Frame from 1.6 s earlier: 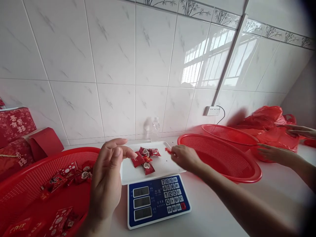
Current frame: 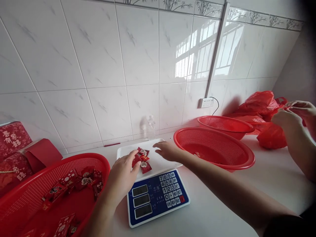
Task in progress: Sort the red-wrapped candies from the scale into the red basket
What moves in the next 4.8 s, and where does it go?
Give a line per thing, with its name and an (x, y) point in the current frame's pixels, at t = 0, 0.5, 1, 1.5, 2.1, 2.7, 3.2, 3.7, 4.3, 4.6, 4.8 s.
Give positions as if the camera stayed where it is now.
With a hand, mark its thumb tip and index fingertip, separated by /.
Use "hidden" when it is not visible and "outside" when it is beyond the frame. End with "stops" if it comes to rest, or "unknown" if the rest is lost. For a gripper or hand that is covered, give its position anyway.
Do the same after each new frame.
dark red candy packet with white emblem: (143, 152) (140, 149) (184, 135) hidden hidden hidden hidden hidden hidden hidden hidden
small orange-red candy: (144, 159) (144, 159) (144, 159) (144, 159) (158, 149) hidden hidden hidden hidden hidden hidden
red candy packet with round emblem: (146, 167) (146, 167) (146, 167) (146, 167) (146, 167) (146, 167) (151, 153) hidden hidden hidden hidden
plain red candy packet: (136, 160) (136, 160) (136, 160) (136, 160) (136, 160) (136, 160) (136, 160) (136, 160) (138, 156) (167, 138) (187, 140)
left hand: (138, 160)/(139, 151) (139, 161)/(139, 152) (137, 161)/(140, 155) (138, 160)/(141, 155) (139, 162)/(139, 155) (136, 161)/(139, 154) (136, 161)/(139, 154) (135, 159)/(133, 149) (135, 159)/(134, 149) (136, 161)/(136, 151) (138, 163)/(138, 153)
right hand: (155, 150)/(152, 147) (142, 151)/(140, 147) (186, 136)/(181, 132) (150, 154)/(149, 150) (163, 151)/(155, 148) (157, 164)/(149, 157) (155, 153)/(152, 153) (163, 151)/(161, 146) (143, 159)/(138, 160) (174, 142)/(167, 144) (196, 144)/(187, 144)

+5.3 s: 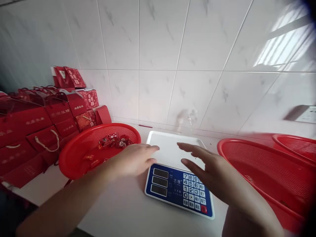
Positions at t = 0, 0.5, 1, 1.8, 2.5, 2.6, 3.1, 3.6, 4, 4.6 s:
red floral candy packet: hidden hidden hidden hidden hidden hidden hidden hidden (118, 134) (159, 127)
left hand: (155, 157)/(160, 149) (106, 168)/(103, 154) unknown
right hand: (183, 158)/(177, 143) (182, 166)/(174, 148) (182, 164)/(175, 148) (183, 164)/(173, 148) (180, 163)/(171, 149) (180, 164)/(171, 149) (179, 163)/(170, 149) (178, 165)/(168, 151) (178, 165)/(168, 150) (184, 140)/(181, 128)

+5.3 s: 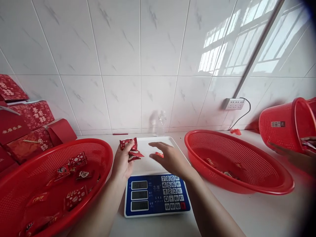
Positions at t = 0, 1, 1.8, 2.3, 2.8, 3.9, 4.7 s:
bright red candy packet: (137, 155) (149, 152) stops
red floral candy packet: (128, 144) (123, 140) (143, 151) (151, 150) (156, 151) hidden (155, 158)
dark red candy packet with round emblem: hidden (128, 153) (142, 172) (141, 169) (140, 167) (140, 160) (157, 142)
left hand: (135, 140)/(131, 142) (131, 137)/(125, 139) (156, 155)/(150, 150) (149, 147)/(150, 149) (148, 146)/(146, 147) (138, 139)/(137, 140) (136, 141)/(137, 139)
right hand: (151, 156)/(148, 146) (161, 152)/(154, 149) (148, 151)/(149, 155) (147, 152)/(149, 154) (151, 154)/(147, 147) (144, 154)/(143, 150) (158, 143)/(158, 137)

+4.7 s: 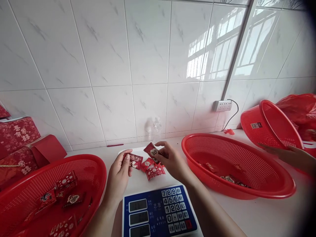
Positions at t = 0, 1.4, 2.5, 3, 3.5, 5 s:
maroon patterned candy packet: (135, 161) (142, 172) (139, 174) stops
left hand: (130, 154)/(132, 152) (144, 175)/(150, 170) unknown
right hand: (154, 154)/(153, 148) (154, 169)/(146, 171) (154, 171)/(148, 161) (154, 172)/(148, 162) (155, 171)/(148, 161) (160, 150)/(159, 150)

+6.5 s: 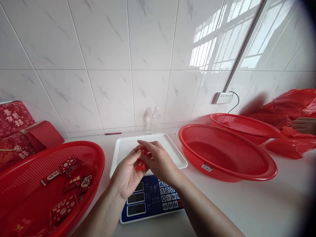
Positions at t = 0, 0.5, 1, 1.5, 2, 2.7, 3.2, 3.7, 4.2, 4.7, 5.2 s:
bright red candy packet: (143, 149) (143, 149) (143, 149) (143, 149) (143, 149) (143, 149) (143, 149) (143, 149) (143, 149) (143, 149) (186, 129)
dark red candy packet with round emblem: hidden (155, 146) (155, 146) (155, 146) (154, 147) (180, 148) (206, 149) stops
red candy with gold lettering: (142, 165) (114, 152) (115, 152) (117, 153) (119, 154) (122, 155) stops
left hand: (141, 149)/(145, 143) (114, 142)/(116, 136) (115, 141)/(115, 135) (117, 140)/(118, 135) (120, 141)/(121, 136) (123, 143)/(124, 138) stops
right hand: (142, 154)/(136, 141) (157, 146)/(154, 137) (151, 163)/(142, 155) (158, 150)/(154, 143) (159, 149)/(155, 150) (169, 142)/(166, 140) (169, 146)/(160, 143) (153, 147)/(149, 142) (147, 150)/(145, 152) (143, 153)/(142, 156) (183, 131)/(182, 133)

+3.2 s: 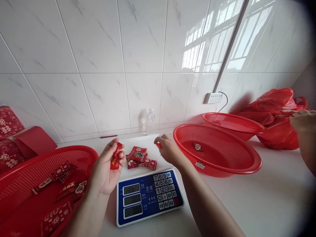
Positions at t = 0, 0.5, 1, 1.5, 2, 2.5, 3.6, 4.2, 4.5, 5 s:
bright red candy packet: (140, 150) (140, 150) (140, 150) (140, 150) (179, 129) hidden hidden hidden hidden hidden
red floral candy packet: (149, 164) (149, 164) (149, 164) (149, 164) (149, 164) (144, 166) (210, 157) hidden hidden hidden
maroon patterned candy packet: (132, 163) (132, 163) (132, 163) (132, 163) (132, 163) (132, 163) (132, 163) (132, 163) (130, 164) (176, 131)
long red candy packet with black label: (137, 156) (137, 156) (137, 156) (137, 156) (137, 156) (137, 156) (144, 151) (213, 159) stops
left hand: (117, 145)/(118, 140) (117, 145)/(118, 140) (117, 144)/(118, 140) (117, 145)/(118, 140) (117, 145)/(118, 140) (117, 145)/(118, 140) (117, 144)/(118, 139) (117, 145)/(116, 140) (120, 147)/(119, 140) (124, 147)/(122, 142)
right hand: (163, 146)/(155, 143) (148, 148)/(145, 143) (142, 151)/(140, 153) (139, 154)/(137, 158) (176, 131)/(176, 133) (143, 167)/(144, 164) (147, 158)/(139, 152) (136, 160)/(133, 153) (134, 166)/(129, 165) (179, 134)/(174, 129)

